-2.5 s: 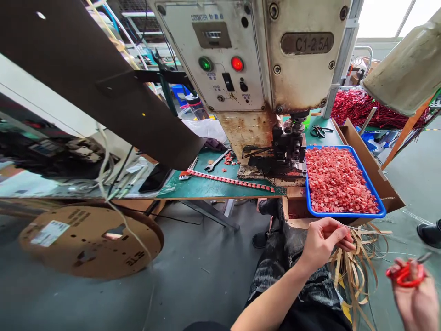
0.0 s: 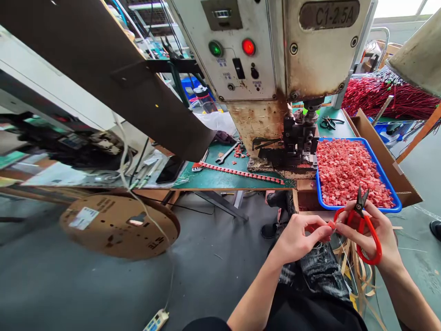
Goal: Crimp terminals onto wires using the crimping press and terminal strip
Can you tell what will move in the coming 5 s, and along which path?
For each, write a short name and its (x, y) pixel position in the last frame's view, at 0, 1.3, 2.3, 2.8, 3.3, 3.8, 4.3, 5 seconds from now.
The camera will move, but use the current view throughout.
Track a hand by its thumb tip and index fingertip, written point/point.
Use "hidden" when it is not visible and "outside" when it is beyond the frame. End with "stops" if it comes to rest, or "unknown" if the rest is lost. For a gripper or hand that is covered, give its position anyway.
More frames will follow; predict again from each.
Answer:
red-handled scissors: (361, 224) (348, 217) (347, 175) stops
small red terminal: (331, 225) (319, 222) (313, 209) (306, 211) (310, 200) (306, 183) (305, 157) (303, 156)
short white wire: hidden (326, 225) hidden hidden (308, 196) hidden hidden hidden
left hand: (334, 230)/(333, 238) (315, 214)/(322, 224) (309, 207)/(308, 208) (307, 211)/(306, 212) (307, 199)/(304, 198) (302, 188)/(299, 184) (296, 237)/(299, 244) (299, 235)/(302, 243)
right hand: (336, 225)/(344, 211) (325, 215)/(335, 201) (321, 213)/(317, 202) (308, 217)/(304, 213) (311, 205)/(311, 196) (315, 187)/(316, 185) (306, 158)/(313, 161) (303, 156)/(313, 161)

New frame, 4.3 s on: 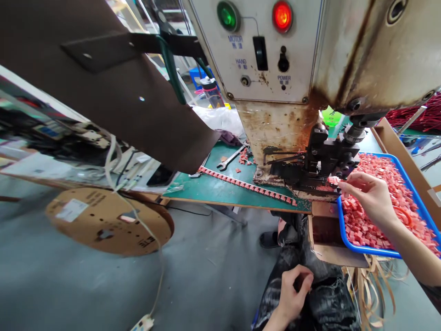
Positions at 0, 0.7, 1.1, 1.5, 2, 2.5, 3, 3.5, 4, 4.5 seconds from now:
left hand: (311, 276)/(314, 285) (313, 271)/(315, 281) (314, 271)/(315, 281) (313, 272)/(315, 282) (314, 272)/(315, 283) (315, 271)/(316, 283) (313, 273)/(315, 284) (324, 277)/(325, 286) (331, 277)/(331, 284) (329, 250)/(332, 251)
right hand: (338, 184)/(343, 185) (334, 181)/(344, 186) (334, 180)/(343, 186) (333, 180)/(344, 188) (333, 180)/(344, 188) (333, 180)/(344, 188) (335, 182)/(343, 186) (355, 192)/(358, 192) (362, 210)/(354, 201) (368, 214)/(360, 201)

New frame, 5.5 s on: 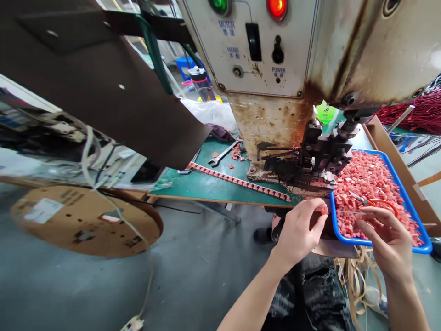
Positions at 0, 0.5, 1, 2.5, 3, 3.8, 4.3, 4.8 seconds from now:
red-handled scissors: (376, 205) (376, 205) (376, 205) (376, 205) (376, 205) (376, 205) (380, 212) (404, 244)
small red terminal: (322, 210) (340, 219) hidden (323, 243) (328, 243) (320, 238) (333, 239) (339, 241)
short white wire: (348, 212) (351, 213) (355, 214) hidden (330, 237) hidden hidden hidden
left hand: (323, 214)/(326, 210) (338, 228)/(345, 210) (338, 229)/(342, 218) (327, 238)/(323, 237) (334, 248)/(323, 242) (320, 227)/(321, 238) (335, 234)/(326, 231) (345, 240)/(337, 237)
right hand: (359, 222)/(363, 211) (346, 223)/(342, 220) (363, 229)/(368, 224) (384, 216)/(376, 209) (340, 248)/(337, 243) (324, 237)/(321, 235) (376, 215)/(369, 208) (395, 242)/(395, 217)

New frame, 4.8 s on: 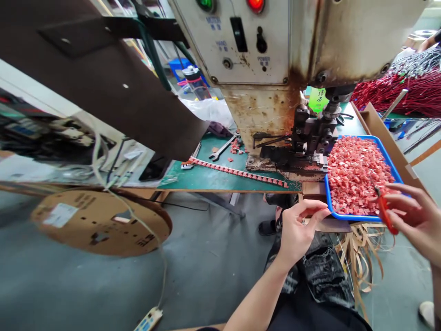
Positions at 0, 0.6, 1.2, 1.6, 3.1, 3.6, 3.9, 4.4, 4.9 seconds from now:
red-handled scissors: (385, 211) (369, 270) (375, 244) (364, 184) (365, 179) stops
small red terminal: (327, 212) (363, 237) (335, 216) (318, 206) (339, 214) (320, 189) (313, 162) (314, 160) (314, 158)
left hand: (332, 210)/(327, 210) (368, 233)/(359, 227) (342, 213)/(337, 213) (319, 202)/(318, 199) (339, 214)/(335, 213) (308, 194)/(306, 191) (287, 203)/(291, 208) (290, 210)/(295, 217) (293, 210)/(296, 220)
right hand: (380, 211)/(381, 191) (362, 270)/(354, 250) (358, 233)/(355, 226) (366, 187)/(360, 181) unknown

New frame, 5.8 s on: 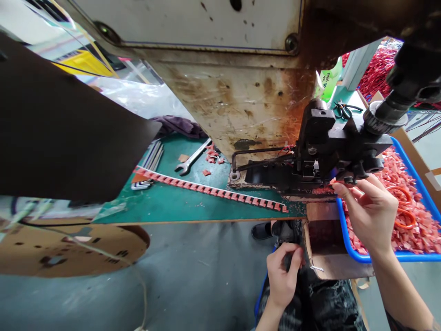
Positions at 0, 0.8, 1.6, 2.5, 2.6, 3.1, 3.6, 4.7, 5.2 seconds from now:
small red terminal: (333, 182) (333, 181) (333, 180) (334, 181) (334, 181) (335, 182) (337, 186) (416, 264) (354, 253)
left hand: (298, 248)/(303, 259) (313, 258)/(311, 270) (316, 260)/(312, 269) (315, 262)/(314, 273) (316, 263)/(315, 273) (318, 263)/(316, 274) (316, 260)/(313, 266) stops
right hand: (334, 186)/(343, 198) (335, 184)/(345, 201) (339, 180)/(349, 199) (338, 181)/(351, 203) (338, 181)/(352, 204) (339, 183)/(346, 197) (340, 194)/(338, 199) (411, 265)/outside (361, 260)/(357, 257)

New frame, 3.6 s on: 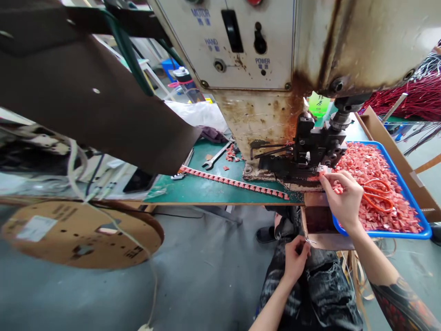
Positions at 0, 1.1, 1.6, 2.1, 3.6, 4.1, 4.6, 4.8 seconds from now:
strip of red terminals: (236, 182) (236, 182) (236, 182) (236, 182) (237, 186) (226, 198) (230, 198) (233, 197)
small red terminal: (321, 172) (363, 210) (330, 214) (323, 169) hidden hidden hidden hidden
left hand: (311, 242)/(309, 250) (311, 242)/(309, 251) (310, 243)/(309, 249) (311, 241)/(310, 250) (272, 197)/(277, 191) (272, 212)/(279, 204) (299, 213)/(301, 215) (301, 210)/(304, 214)
right hand: (323, 177)/(323, 182) (362, 213)/(377, 202) (335, 219)/(332, 216) (324, 171)/(329, 168) unknown

